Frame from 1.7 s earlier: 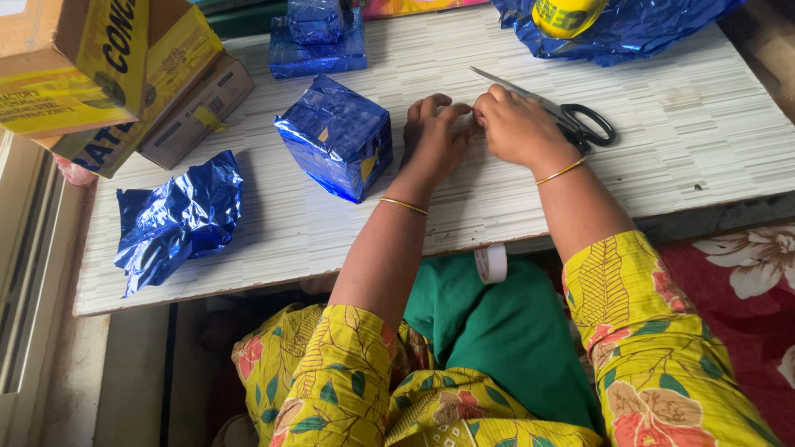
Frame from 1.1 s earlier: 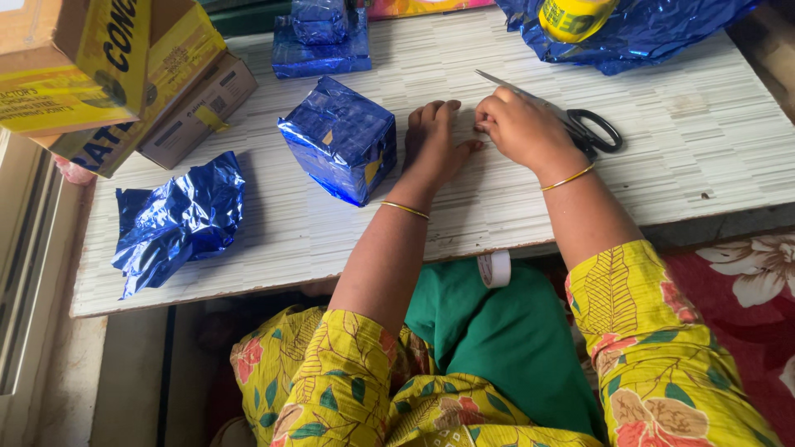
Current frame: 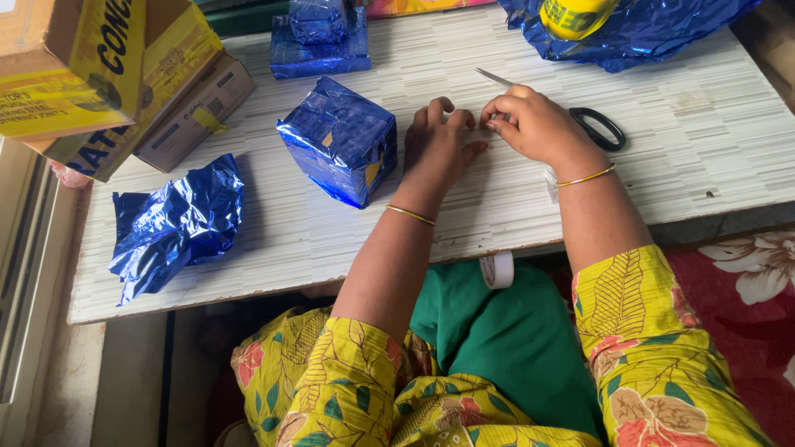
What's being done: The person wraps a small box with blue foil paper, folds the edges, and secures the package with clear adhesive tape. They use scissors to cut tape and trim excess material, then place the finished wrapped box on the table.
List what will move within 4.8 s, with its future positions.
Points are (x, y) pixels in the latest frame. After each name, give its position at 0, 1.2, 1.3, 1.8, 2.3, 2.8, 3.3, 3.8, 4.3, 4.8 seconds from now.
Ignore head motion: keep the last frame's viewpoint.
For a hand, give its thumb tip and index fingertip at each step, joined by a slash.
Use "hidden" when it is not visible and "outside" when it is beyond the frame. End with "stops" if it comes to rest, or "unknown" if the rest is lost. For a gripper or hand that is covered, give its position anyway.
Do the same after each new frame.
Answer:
black-handled scissors: (571, 117) (571, 117) (571, 117) (571, 117) (571, 117) (571, 117) (577, 121) (599, 165) (540, 166) (543, 118)
left hand: (484, 150)/(470, 127) (478, 141)/(466, 124) (474, 135)/(466, 126) (474, 128)/(464, 126) (483, 128)/(466, 107) (490, 135)/(485, 129) (500, 135)/(499, 133) (498, 133)/(498, 129) (487, 119)/(485, 117) (464, 227)/(461, 217)
right hand: (492, 126)/(487, 118) (487, 129)/(488, 118) (486, 126)/(489, 123) (495, 118)/(493, 111) (486, 135)/(487, 122) (490, 127)/(490, 112) (591, 158)/(585, 118) (619, 230)/(592, 139) (582, 190)/(542, 147) (545, 152)/(527, 139)

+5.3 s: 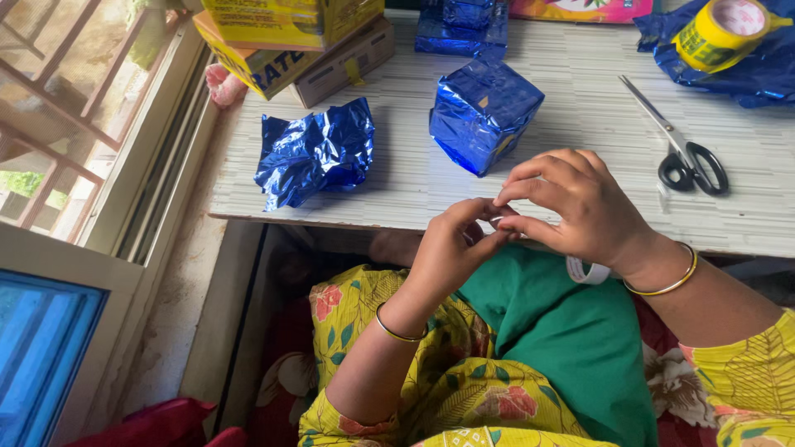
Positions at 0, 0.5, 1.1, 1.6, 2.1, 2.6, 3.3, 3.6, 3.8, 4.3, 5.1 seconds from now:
blue foil-wrapped box: (484, 115) (484, 115) (499, 127) (509, 138) (510, 132) (506, 129) (494, 131) (490, 147) (484, 143) (496, 140) (508, 125)
left hand: (505, 235)/(501, 210) (490, 232)/(470, 189) (472, 155)/(453, 101) (496, 170)/(482, 145) (492, 167)/(488, 144) (514, 189)/(498, 188) (496, 178)/(485, 185) (493, 178)/(476, 181) (485, 175)/(460, 186) (482, 198)/(449, 181) (524, 155)/(445, 69)
right hand: (502, 229)/(505, 202) (506, 233)/(516, 218) (578, 275)/(588, 269) (546, 196)/(554, 187) (535, 178)/(540, 170) (526, 171)/(538, 157) (491, 137)/(507, 125) (482, 132)/(496, 113) (479, 118)/(493, 105) (481, 161)/(517, 82) (662, 115)/(675, 95)

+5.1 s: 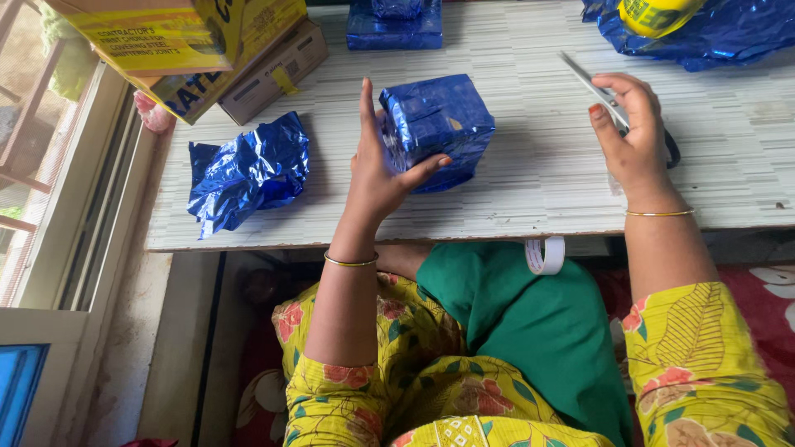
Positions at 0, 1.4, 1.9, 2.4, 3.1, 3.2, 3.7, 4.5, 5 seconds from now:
blue foil-wrapped box: (435, 132) (405, 126) stops
black-handled scissors: (616, 112) (616, 112) (616, 112) (616, 112) (616, 112) (616, 112) (616, 112) (629, 137) (654, 176)
left hand: (448, 163)/(361, 83) (396, 116)/(449, 114) (523, 161)/(544, 131) (515, 153)/(533, 132) (511, 153)/(531, 134) (517, 150)/(534, 133) (544, 190)/(542, 159) (559, 174)/(566, 169) (561, 167)/(572, 164)
right hand: (586, 108)/(598, 86) (569, 139)/(563, 131) (558, 163)/(555, 151) (563, 164)/(549, 145) (548, 163)/(548, 154) (545, 163)/(547, 157) (550, 166)/(553, 158) (652, 156)/(650, 144) (687, 213)/(686, 178)

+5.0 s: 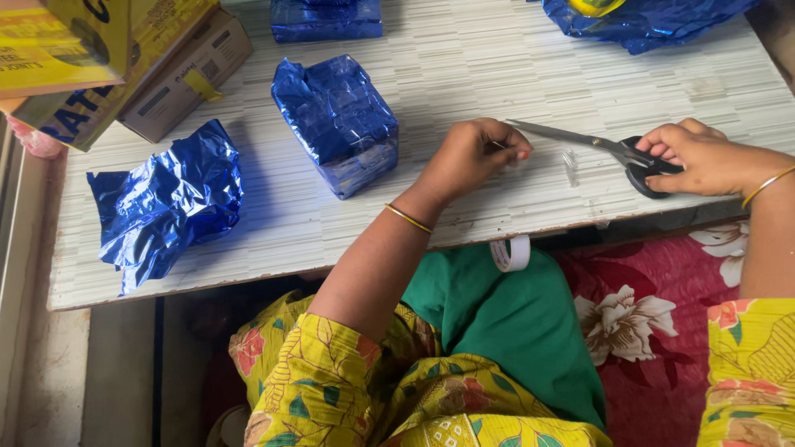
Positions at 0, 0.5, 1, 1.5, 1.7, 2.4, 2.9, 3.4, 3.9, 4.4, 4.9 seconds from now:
blue foil-wrapped box: (337, 124) (337, 124) (337, 124) (337, 124) (337, 124) (337, 124) (337, 124) (318, 116) stops
black-handled scissors: (611, 148) (628, 164) (591, 170) (628, 118) stops
left hand: (517, 153)/(528, 150) (522, 150)/(524, 150) (519, 153)/(525, 149) (520, 149)/(524, 140) (501, 160)/(507, 147) (406, 226)/(399, 175) (397, 185)/(400, 175) (381, 162)/(382, 151) stops
right hand: (646, 185)/(642, 146) (673, 217)/(661, 154) (636, 199)/(622, 162) (619, 152)/(629, 141) (532, 178)/(530, 147) (421, 211)/(422, 195) (406, 175)/(405, 160) (378, 139)/(380, 124) (375, 128)/(381, 118) (370, 115)/(378, 78) (387, 97)/(368, 98)

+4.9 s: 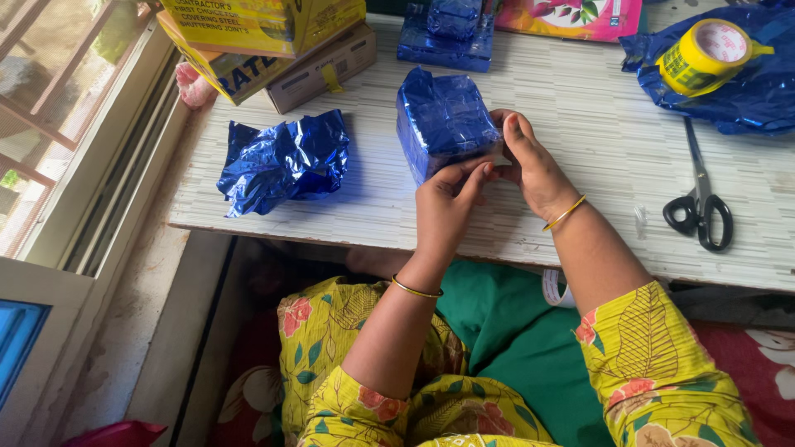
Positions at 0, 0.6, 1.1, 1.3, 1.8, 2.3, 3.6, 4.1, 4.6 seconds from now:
blue foil-wrapped box: (447, 124) (446, 124) (442, 130) (445, 133) (442, 128) (457, 154) (440, 164) (447, 172) (447, 148)
left hand: (486, 168)/(489, 159) (490, 191)/(486, 183) (506, 125)/(493, 84) (506, 120)/(497, 83) (384, 75)/(375, 51) (394, 162)/(390, 140) (445, 209)/(435, 162) (457, 195)/(441, 188) (429, 135)/(402, 85)
right hand: (514, 117)/(487, 118) (482, 161)/(486, 121) (478, 165)/(486, 126) (485, 158)/(486, 126) (499, 169)/(482, 120) (540, 118)/(536, 111) (495, 191)/(499, 178) (505, 182)/(503, 177) (515, 151)/(511, 135)

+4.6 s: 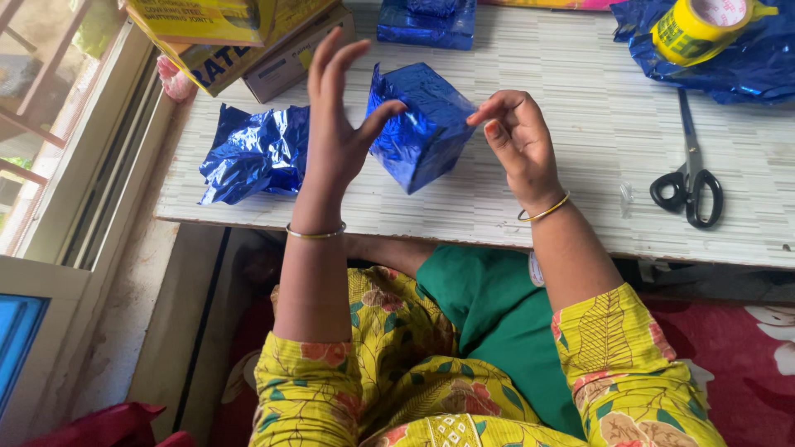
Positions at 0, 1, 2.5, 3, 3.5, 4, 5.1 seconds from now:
blue foil-wrapped box: (421, 125) (418, 135) (438, 133) stops
clear tape roll with white core: (535, 269) (535, 269) (535, 269) (535, 269) (535, 269) (535, 269) (592, 300)
left hand: (400, 113)/(368, 62) (431, 173)/(342, 75) (536, 159)/(565, 132) (561, 198)/(573, 170) (580, 213)/(576, 194) (580, 213)/(585, 210) (596, 45)/(574, 49)
right hand: (486, 126)/(483, 109) (485, 125)/(472, 111) (578, 196)/(580, 190) (578, 197)/(583, 191) (582, 196)/(589, 191) (671, 217)/(673, 210) (603, 324)/(570, 333)

